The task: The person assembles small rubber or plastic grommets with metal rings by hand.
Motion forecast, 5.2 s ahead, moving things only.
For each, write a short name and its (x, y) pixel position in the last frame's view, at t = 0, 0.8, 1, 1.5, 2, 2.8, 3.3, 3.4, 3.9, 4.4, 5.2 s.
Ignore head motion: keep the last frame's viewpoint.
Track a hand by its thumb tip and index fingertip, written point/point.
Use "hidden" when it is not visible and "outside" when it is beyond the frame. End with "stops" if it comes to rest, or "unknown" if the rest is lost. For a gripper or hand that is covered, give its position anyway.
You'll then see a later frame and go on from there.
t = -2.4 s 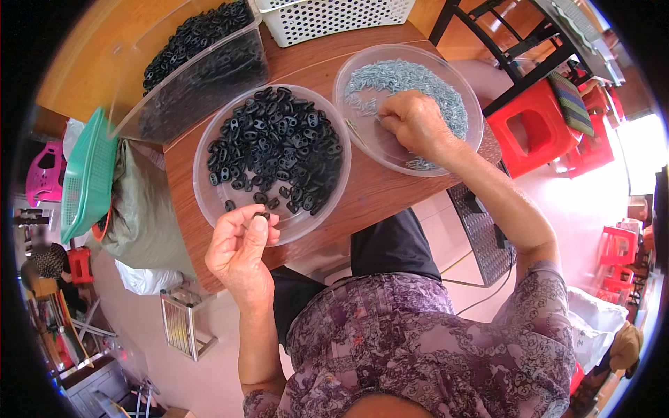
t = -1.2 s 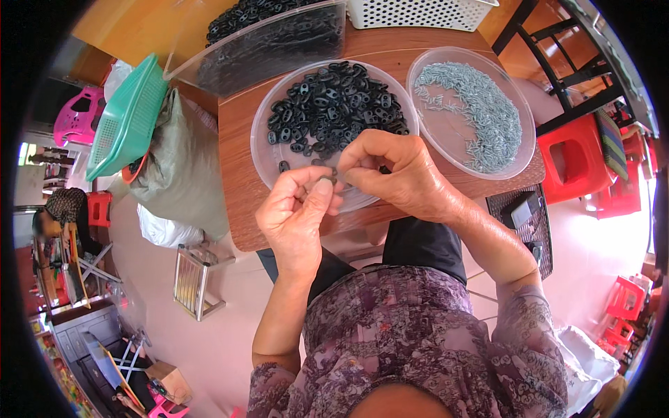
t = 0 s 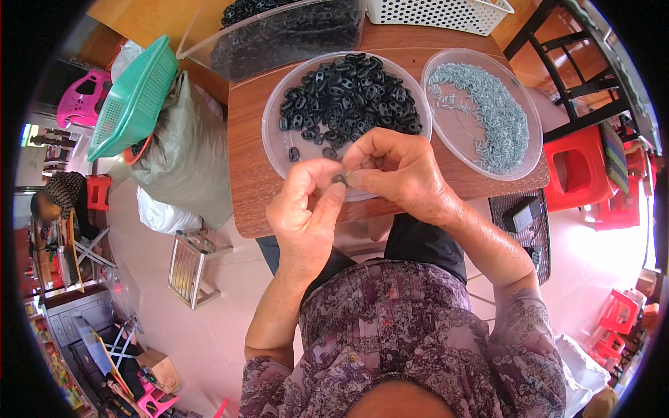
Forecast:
black oval plastic piece: (339, 180) (314, 196) (290, 194) (290, 190) (305, 165) (306, 163) (314, 152) (315, 150) (317, 159) (339, 175) (332, 176)
black oval plastic piece: hidden hidden hidden hidden (323, 172) (330, 156) (327, 154) (328, 154) (337, 167) (339, 151) (332, 155)
small metal spring: (345, 176) (319, 192) (295, 189) (294, 185) (312, 160) (310, 156) (316, 144) (317, 143) (328, 155) (340, 168) (332, 169)
left hand: (339, 187)/(333, 169) (316, 199)/(300, 183) (292, 194)/(278, 177) (291, 191)/(280, 176) (311, 167)/(302, 154) (310, 167)/(301, 152) (315, 155)/(306, 141) (314, 156)/(305, 141) (315, 160)/(307, 150) (340, 176)/(323, 154) (334, 179)/(317, 155)
right hand: (356, 177)/(354, 168) (340, 184)/(334, 171) (343, 151)/(333, 141) (326, 175)/(322, 168) (338, 179)/(335, 173) (345, 153)/(339, 164) (336, 168)/(339, 157) (338, 169)/(341, 153) (350, 172)/(352, 160) (356, 146)/(350, 150) (348, 155)/(345, 157)

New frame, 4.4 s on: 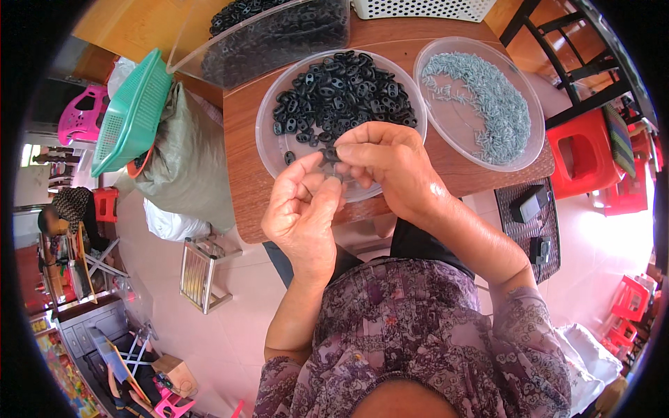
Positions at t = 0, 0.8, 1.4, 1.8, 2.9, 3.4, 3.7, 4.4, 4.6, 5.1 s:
black oval plastic piece: (331, 154) (325, 159) (327, 157) (325, 158) (324, 163) (324, 167) (326, 170) (333, 171) (335, 173) (333, 180)
left hand: (334, 178)/(316, 157) (328, 182)/(311, 159) (328, 184)/(314, 159) (327, 184)/(311, 159) (322, 185)/(309, 159) (326, 179)/(312, 156) (327, 181)/(316, 155) (323, 181)/(316, 155) (328, 183)/(319, 157) (330, 193)/(314, 166)
right hand: (348, 148)/(343, 152) (341, 157)/(338, 159) (344, 155)/(343, 158) (340, 156)/(338, 158) (337, 163)/(338, 161) (337, 167)/(332, 163) (341, 169)/(334, 164) (348, 191)/(341, 163) stops

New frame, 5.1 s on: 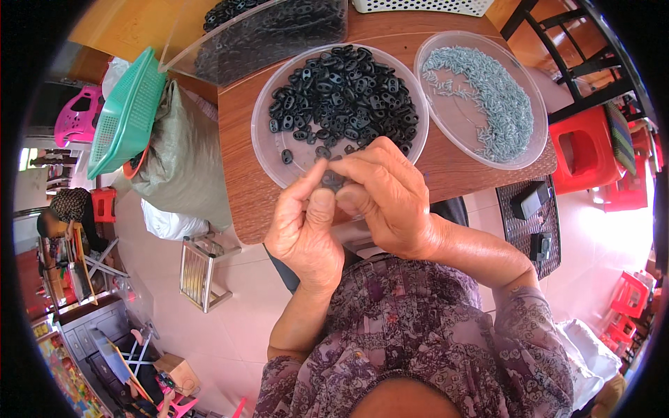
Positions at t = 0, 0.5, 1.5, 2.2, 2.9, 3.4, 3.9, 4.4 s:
black oval plastic piece: (331, 185) (332, 188) (335, 190) (338, 190) (335, 191) (336, 191) (349, 187) (409, 10)
black oval plastic piece: (332, 180) (333, 183) (335, 186) (338, 187) (335, 188) (336, 189) (349, 185) (409, 10)
left hand: (330, 193)/(313, 164) (325, 198)/(311, 168) (328, 203)/(315, 177) (326, 200)/(319, 179) (322, 203)/(315, 181) (322, 204)/(320, 179) (339, 197)/(331, 178) (279, 155)/(281, 140)
right hand: (348, 192)/(345, 163) (344, 194)/(344, 170) (344, 194)/(341, 172) (347, 195)/(349, 182) (340, 197)/(341, 176) (344, 192)/(343, 173) (353, 192)/(350, 175) (422, 11)/(420, 2)

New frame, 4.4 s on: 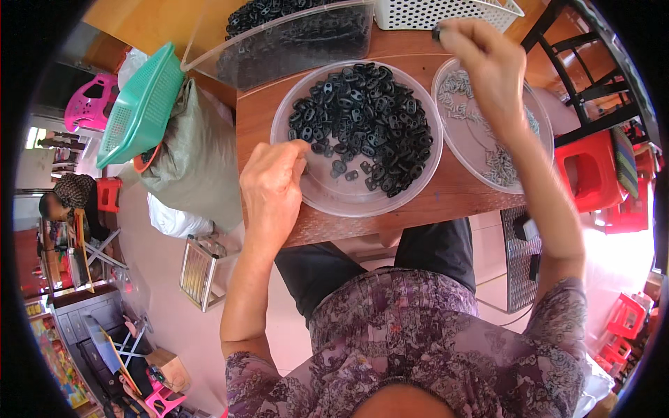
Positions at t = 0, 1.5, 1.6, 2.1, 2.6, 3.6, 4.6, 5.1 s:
left hand: (299, 164)/(303, 149) (348, 175)/(349, 149) (350, 177)/(348, 150) (332, 187)/(325, 162) (351, 179)/(341, 153) (335, 167)/(337, 160) (343, 184)/(340, 174) (348, 182)/(344, 174)
right hand: (448, 37)/(447, 26) (433, 149)/(429, 135) (400, 159)/(397, 145) (361, 160)/(358, 153) (365, 167)/(365, 174) (353, 195)/(355, 194) (483, 136)/(483, 127) (476, 135)/(479, 133)

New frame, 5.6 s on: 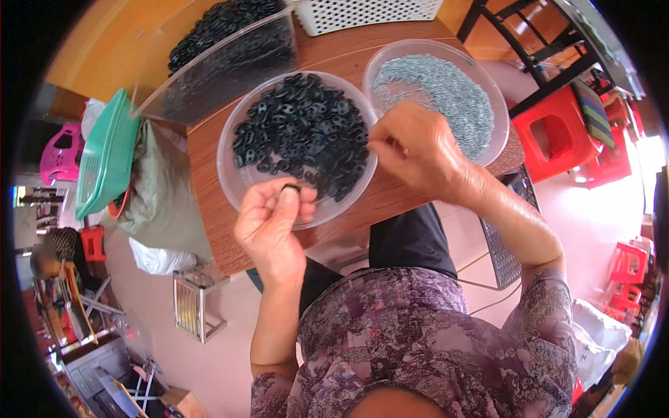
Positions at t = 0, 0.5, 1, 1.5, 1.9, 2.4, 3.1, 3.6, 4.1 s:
black oval plastic piece: (292, 188) (285, 182) (280, 184) (276, 184) (276, 188) (278, 198) (283, 201) stops
left hand: (288, 186)/(287, 182) (282, 183)/(280, 184) (277, 185)/(277, 185) (272, 188)/(274, 186) (270, 191)/(270, 190) (273, 200)/(273, 196) (285, 205)/(281, 197) stops
right hand: (380, 144)/(384, 140) (315, 207)/(319, 195) (312, 211)/(315, 199) (300, 201)/(297, 190) (306, 213)/(301, 201) (300, 194)/(298, 193) (302, 195)/(301, 194) (302, 203)/(301, 200) (298, 201)/(300, 202)

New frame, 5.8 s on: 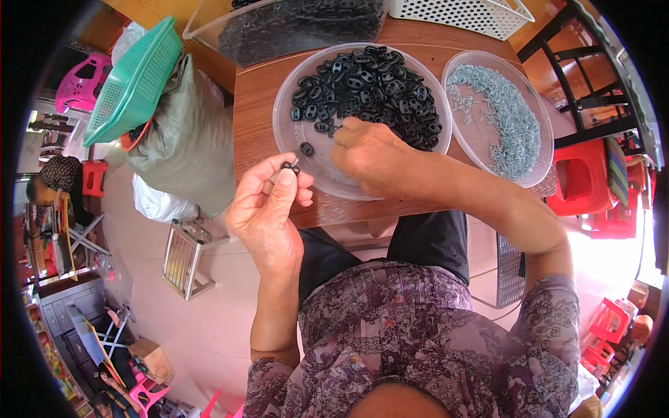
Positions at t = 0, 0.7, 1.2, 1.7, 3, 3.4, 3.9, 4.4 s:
black oval plastic piece: (290, 167) (330, 145) (335, 148) (345, 159) (360, 175) (361, 175) (357, 167) (357, 173)
small metal spring: (295, 162) (334, 138) (339, 140) (352, 153) hidden hidden hidden hidden
black oval plastic piece: hidden hidden (358, 161) (366, 149) (357, 153) (354, 158) (359, 155) (357, 161)
left hand: (286, 169)/(286, 156) (329, 147)/(327, 140) (331, 152)/(331, 146) (344, 162)/(340, 158) (342, 173)/(342, 176) (346, 167)/(344, 175) (352, 166)/(340, 142) (350, 164)/(346, 142)
right hand: (352, 168)/(349, 161) (364, 176)/(355, 150) (369, 167)/(368, 149) (382, 146)/(374, 142) (372, 152)/(367, 145) (371, 158)/(365, 152) (374, 155)/(370, 154) (375, 165)/(372, 157)

